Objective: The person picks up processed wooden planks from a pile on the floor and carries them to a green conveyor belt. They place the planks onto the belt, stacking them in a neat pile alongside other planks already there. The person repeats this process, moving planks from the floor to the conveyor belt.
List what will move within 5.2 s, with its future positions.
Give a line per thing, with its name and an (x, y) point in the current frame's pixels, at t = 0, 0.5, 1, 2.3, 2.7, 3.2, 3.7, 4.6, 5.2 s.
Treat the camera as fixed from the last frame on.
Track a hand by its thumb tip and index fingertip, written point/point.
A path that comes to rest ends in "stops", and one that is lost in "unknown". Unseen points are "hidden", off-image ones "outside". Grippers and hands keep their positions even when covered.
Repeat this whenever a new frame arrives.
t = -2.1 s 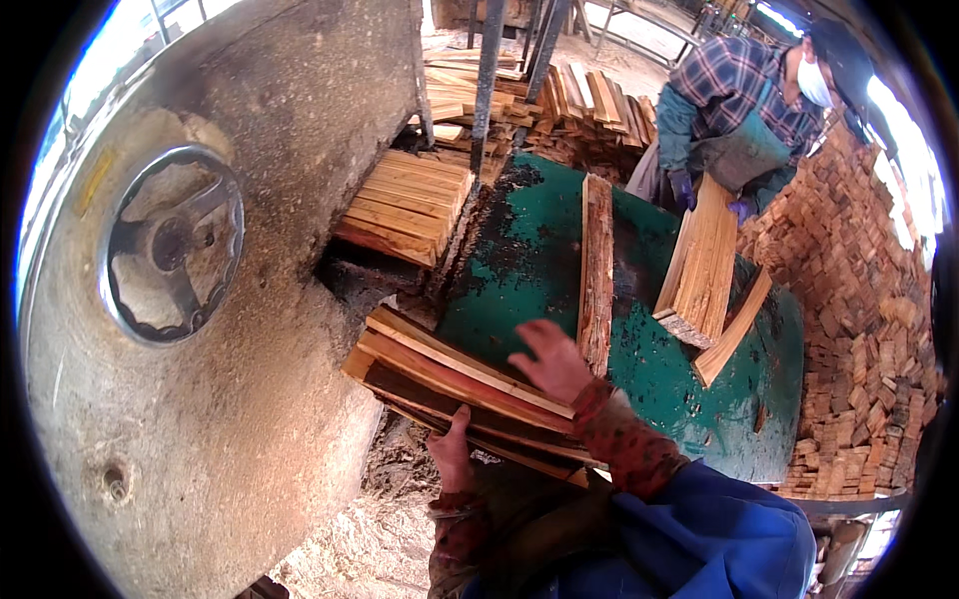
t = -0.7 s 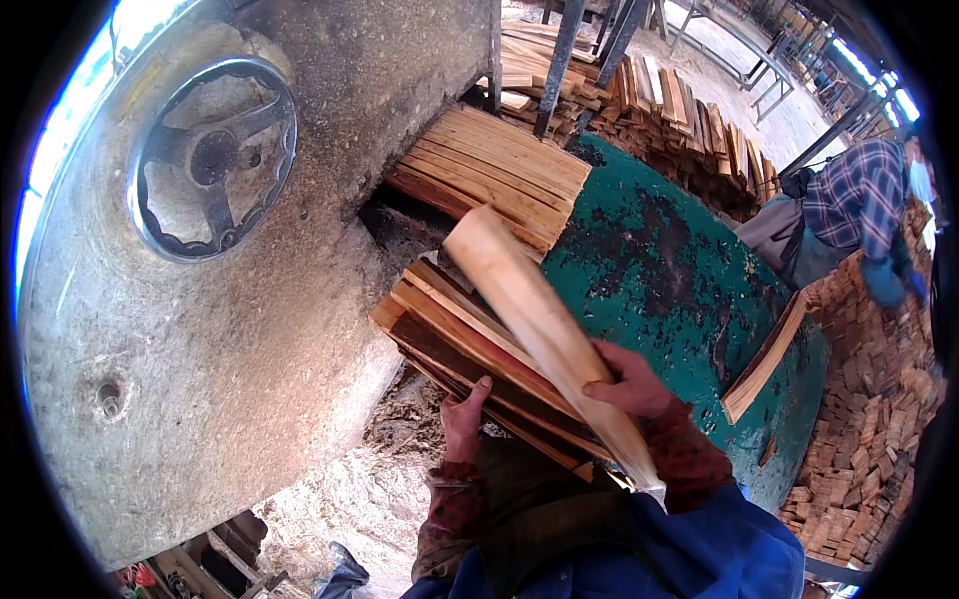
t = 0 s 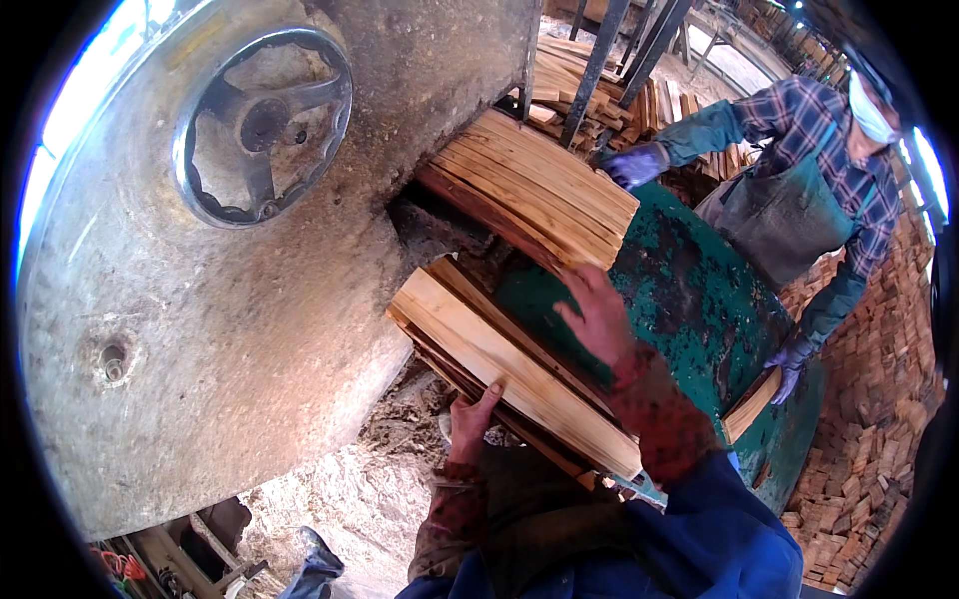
pale plank with bark edge: (509, 370) (510, 369) (517, 369) (526, 389) (524, 388) (525, 383) (523, 379) (481, 330) (475, 325)
tapered plank with dark edge: (491, 220) (507, 252) (550, 332) (549, 351) (548, 353) (553, 353) (559, 348) (559, 341) (529, 314)
rough brown bark slab: hidden hidden (758, 349) (717, 307) (708, 309) (748, 404) (816, 352) (504, 374) (498, 377)
left hand: (497, 384)/(495, 383) (500, 382)/(498, 380) (500, 383)/(495, 382) (475, 380)/(468, 384) (471, 381)/(461, 384) (481, 382)/(472, 385) (487, 381)/(485, 386) (489, 392)/(486, 386) (506, 385)/(496, 381)
right hand: (561, 309)/(566, 274) (579, 326)/(581, 310) (638, 415)/(638, 392) (681, 384)/(707, 364) (694, 345)/(720, 325) (729, 436)/(737, 433) (773, 413)/(790, 401) (567, 450)/(578, 401) (545, 284)/(554, 241)

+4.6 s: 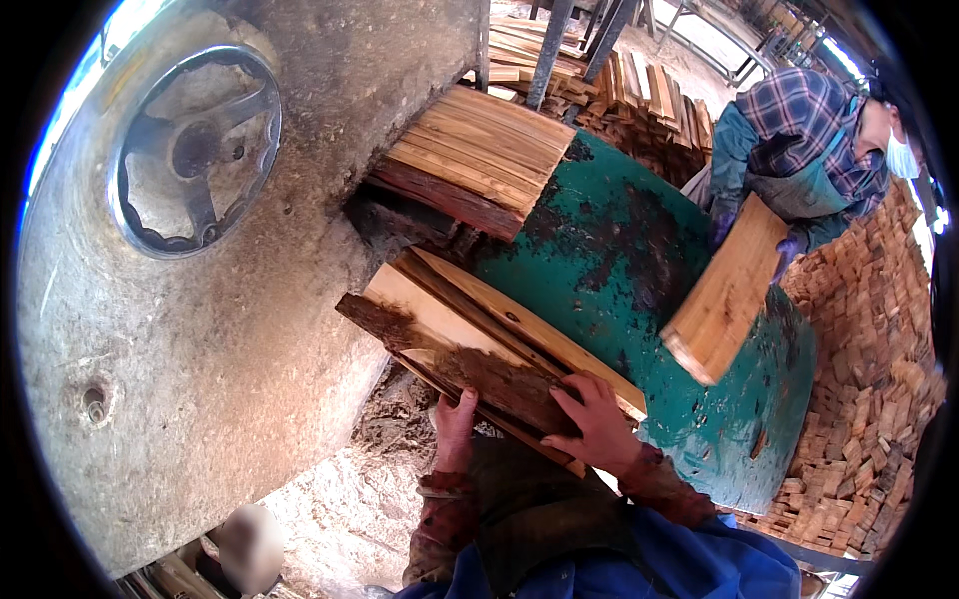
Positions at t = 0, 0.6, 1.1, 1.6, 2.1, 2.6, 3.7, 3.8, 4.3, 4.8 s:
bundle of wooden offcut planks: (491, 356) (481, 357) (482, 354) (479, 354) (483, 354) (480, 358) (470, 370) (469, 368) (466, 369) (480, 372)
pale plank with bark edge: (450, 325) (447, 322) (448, 320) (450, 318) (452, 322) (446, 321) (452, 343) stops
tapered plank with dark edge: (532, 328) (502, 304) (503, 304) hidden hidden hidden hidden hidden hidden hidden
rough brown bark slab: (472, 371) (469, 372) (467, 366) (464, 367) (467, 369) (465, 371) (451, 385) (449, 382) (450, 384) (460, 390)
reddish bark-edged plank: (447, 199) (447, 199) (447, 199) (428, 209) (450, 230) (464, 288) (444, 300) (437, 293) (426, 297) (464, 316)
dark bark slab: hidden hidden hidden hidden hidden hidden (399, 179) (399, 179) (402, 197) (441, 231)
left hand: (467, 387)/(464, 380) (481, 378)/(472, 375) (485, 381)/(474, 376) (488, 384)/(478, 377) (490, 386)/(479, 379) (484, 382)/(475, 377) (491, 405)/(476, 395) stops
right hand: (550, 440)/(556, 389) (511, 271)/(516, 226) (539, 277)/(538, 230) (463, 225)/(468, 195) (512, 262)/(521, 243) (512, 327)/(523, 290) (443, 242)/(454, 212) (431, 218)/(447, 187) (426, 219)/(436, 184) (503, 261)/(513, 251)

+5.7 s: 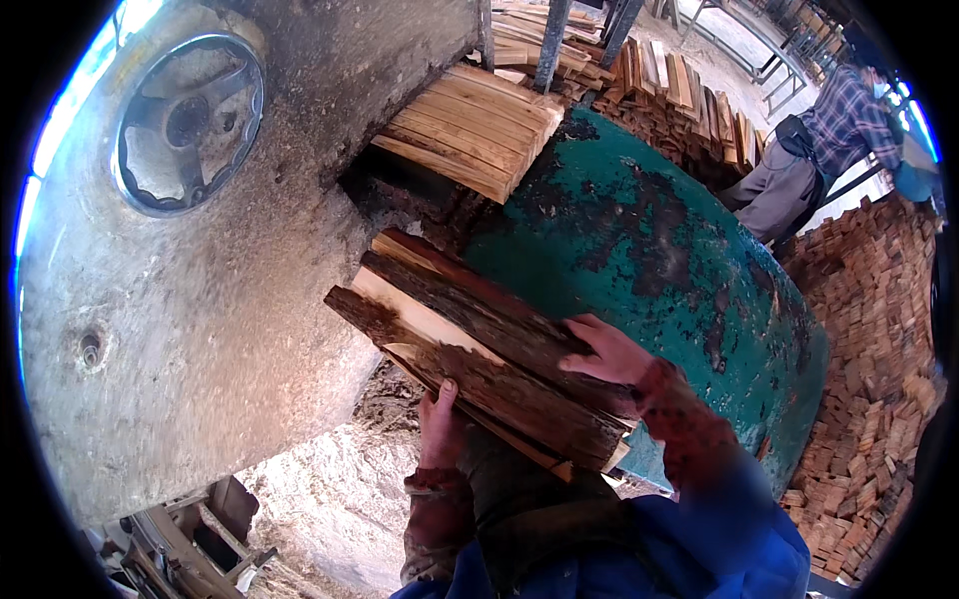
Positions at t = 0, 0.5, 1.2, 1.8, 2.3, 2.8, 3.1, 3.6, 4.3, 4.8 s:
bundle of wooden offcut planks: (482, 353) (479, 355) (470, 375) (475, 423) (570, 497) outside outside outside outside outside
pale plank with bark edge: (435, 325) (423, 316) (452, 325) (471, 392) (597, 492) outside outside outside outside outside
rough brown bark slab: (468, 377) (464, 381) (446, 397) (442, 438) (539, 503) outside outside outside outside outside
reddish bark-edged plank: (450, 270) (454, 266) (504, 300) (514, 372) (621, 470) outside outside outside outside outside
dark bark slab: (502, 329) (495, 332) (502, 375) (495, 428) (590, 521) outside outside outside outside outside
left hand: (450, 381)/(455, 372) (442, 388)/(451, 376) (413, 387)/(450, 376) (400, 410)/(441, 403) (504, 489)/(537, 483) (624, 589)/(620, 580) outside outside outside outside
right hand: (562, 366)/(568, 320) (543, 374)/(556, 326) (506, 441)/(547, 397) (474, 491)/(520, 446) (539, 575)/(583, 537) outside outside outside outside outside

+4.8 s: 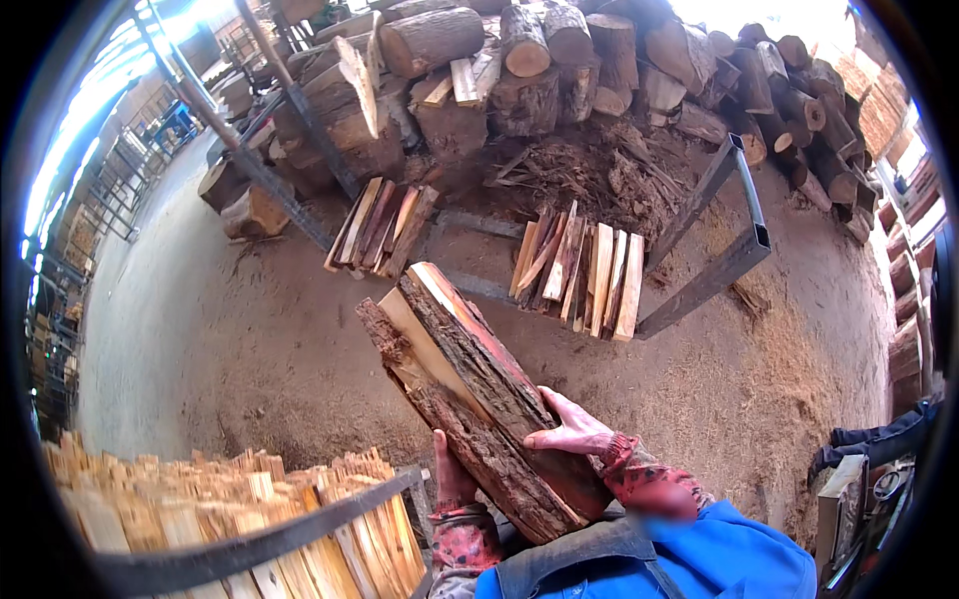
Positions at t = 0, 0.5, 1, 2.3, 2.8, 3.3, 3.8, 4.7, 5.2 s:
bundle of wooden offcut planks: (477, 401) (489, 294) (500, 287) (500, 260) (504, 260) (504, 260) (504, 260) hidden hidden
pale plank with bark edge: (437, 362) (464, 237) (500, 231) (504, 228) (505, 228) (505, 228) (505, 228) hidden hidden
rough brown bark slab: (457, 427) (471, 298) (485, 279) (488, 254) (487, 254) (487, 254) (487, 254) hidden hidden
reddish bark-edged plank: (479, 329) (494, 237) (524, 249) (529, 255) (525, 256) (525, 256) hidden hidden hidden
dark bark slab: (494, 386) (507, 269) (518, 271) (512, 259) (513, 261) (513, 261) (513, 261) hidden hidden
left hand: (431, 431)/(463, 413) (451, 303)/(474, 310) (474, 281)/(488, 295) (473, 263)/(467, 282) (450, 296)/(441, 303) (458, 306)/(452, 313) (478, 283)/(471, 288) (549, 336)/(541, 327) (634, 406)/(629, 397)
right hand: (528, 442)/(538, 386) (522, 304)/(531, 287) (517, 295)/(534, 299) (506, 293)/(519, 277) (502, 312)/(513, 299) (536, 347)/(545, 348) (487, 438)/(491, 449) (516, 499)/(508, 503) (512, 524)/(505, 522)

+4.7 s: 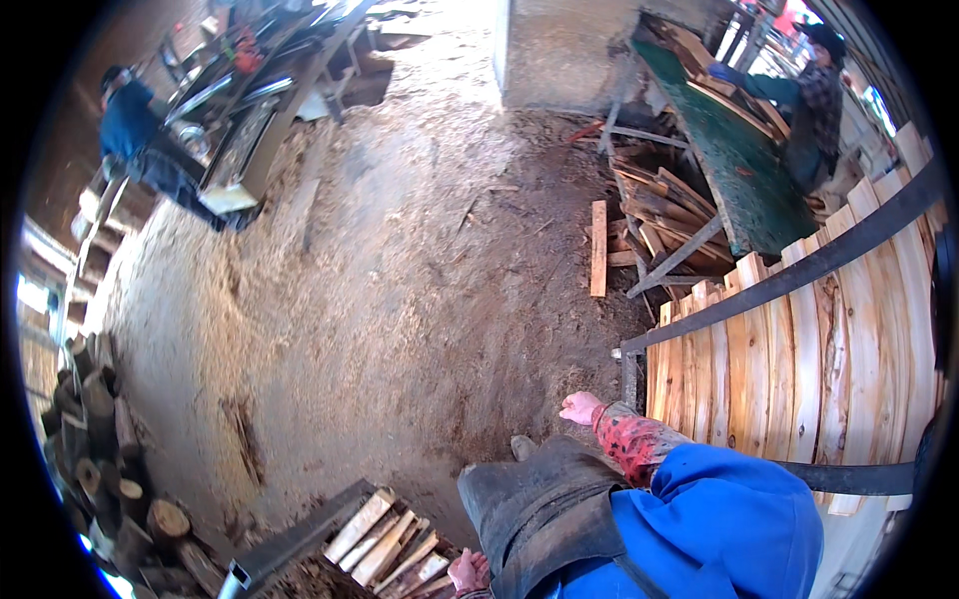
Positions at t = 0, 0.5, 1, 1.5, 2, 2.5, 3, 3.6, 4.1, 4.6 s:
left hand: (467, 551)/(469, 555) (404, 451)/(406, 459) (403, 312)/(400, 322) (451, 272)/(448, 282) (460, 138)/(459, 143) (498, 132)/(496, 137) (512, 125)/(509, 126) (538, 65)/(535, 72) (618, 46)/(618, 53) (636, 59)/(634, 65)
right hand: (556, 418)/(563, 409) (567, 389)/(572, 389) (592, 319)/(592, 326) (621, 194)/(626, 200) (615, 160)/(621, 167) (642, 88)/(647, 92) (667, 59)/(680, 67) (663, 62)/(667, 63) (656, 75)/(659, 75) (640, 68)/(648, 72)

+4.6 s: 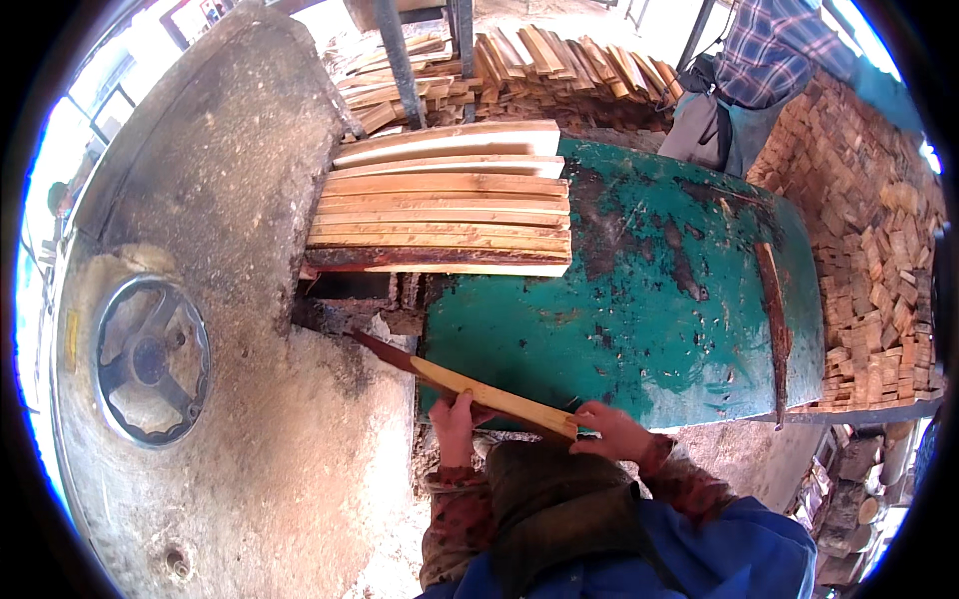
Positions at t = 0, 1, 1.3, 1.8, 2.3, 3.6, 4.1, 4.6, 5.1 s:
pointed yellow plank with bark: (472, 392) (468, 396) (478, 392) (480, 396) (486, 404) (447, 393) stops
long dark bark strip: (776, 326) (772, 316) (778, 331) (690, 269) (465, 381) stops
left hand: (467, 389)/(473, 390) (450, 391)/(443, 380) (460, 394)/(457, 384) (473, 391)/(476, 390) (486, 401)/(489, 395) (492, 386)/(490, 386) stops
right hand: (576, 440)/(574, 414) (754, 368)/(763, 365) (763, 369)/(763, 369) (706, 368)/(710, 363) (535, 391)/(543, 377) (517, 417)/(516, 375) stops

